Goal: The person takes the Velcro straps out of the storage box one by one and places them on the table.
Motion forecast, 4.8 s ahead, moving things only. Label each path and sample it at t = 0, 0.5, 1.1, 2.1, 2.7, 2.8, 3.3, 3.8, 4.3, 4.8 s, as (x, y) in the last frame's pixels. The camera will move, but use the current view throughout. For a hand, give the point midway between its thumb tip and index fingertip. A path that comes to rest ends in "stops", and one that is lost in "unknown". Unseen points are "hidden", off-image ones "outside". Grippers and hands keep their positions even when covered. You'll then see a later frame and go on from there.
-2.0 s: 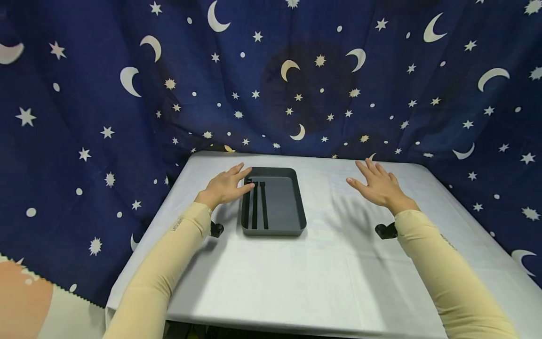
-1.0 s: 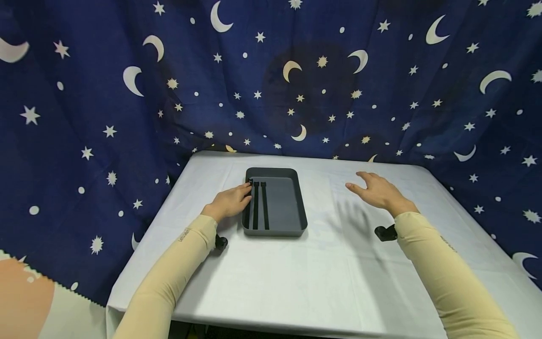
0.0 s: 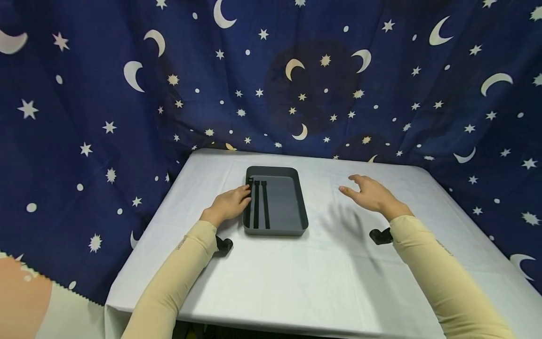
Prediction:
right hand: (353, 182) (348, 188) (342, 192) (330, 195) (327, 195) (326, 195) (324, 196) (321, 197) (318, 198) (315, 198)

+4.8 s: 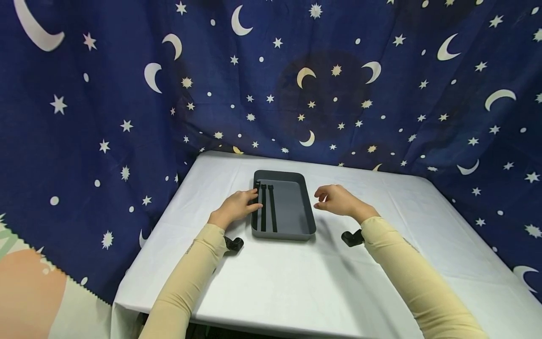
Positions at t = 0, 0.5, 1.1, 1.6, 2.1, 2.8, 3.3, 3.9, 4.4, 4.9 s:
right hand: (324, 203) (321, 204) (317, 204) (314, 207) (312, 207) (309, 208) (307, 209) (304, 209) (301, 210) (298, 211)

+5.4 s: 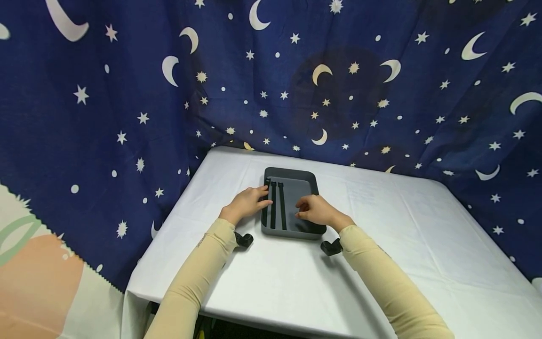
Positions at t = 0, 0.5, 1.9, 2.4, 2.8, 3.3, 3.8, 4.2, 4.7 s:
right hand: (305, 212) (302, 214) (300, 218) (297, 217) stops

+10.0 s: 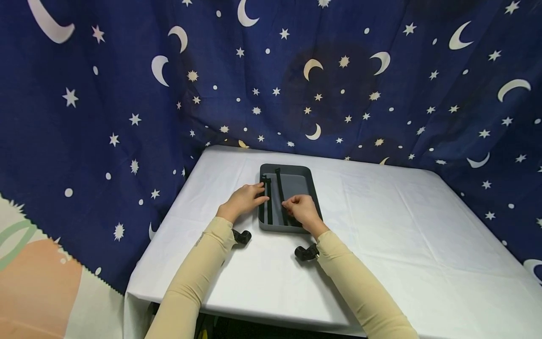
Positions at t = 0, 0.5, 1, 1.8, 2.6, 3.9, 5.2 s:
black Velcro strap: (281, 192) (283, 190) (287, 189) (288, 190) (290, 188) (295, 186) (301, 186)
right hand: (293, 205) (294, 203) (298, 203) (299, 203) (301, 202) (307, 198) (312, 197)

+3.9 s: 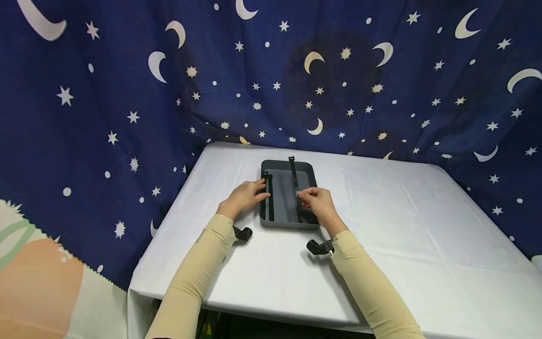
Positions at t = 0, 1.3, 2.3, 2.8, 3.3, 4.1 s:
black Velcro strap: (296, 183) (302, 182) (307, 183) (308, 183) (310, 183) (313, 185)
right hand: (307, 195) (313, 194) (317, 194) (320, 194) (321, 194) (325, 194)

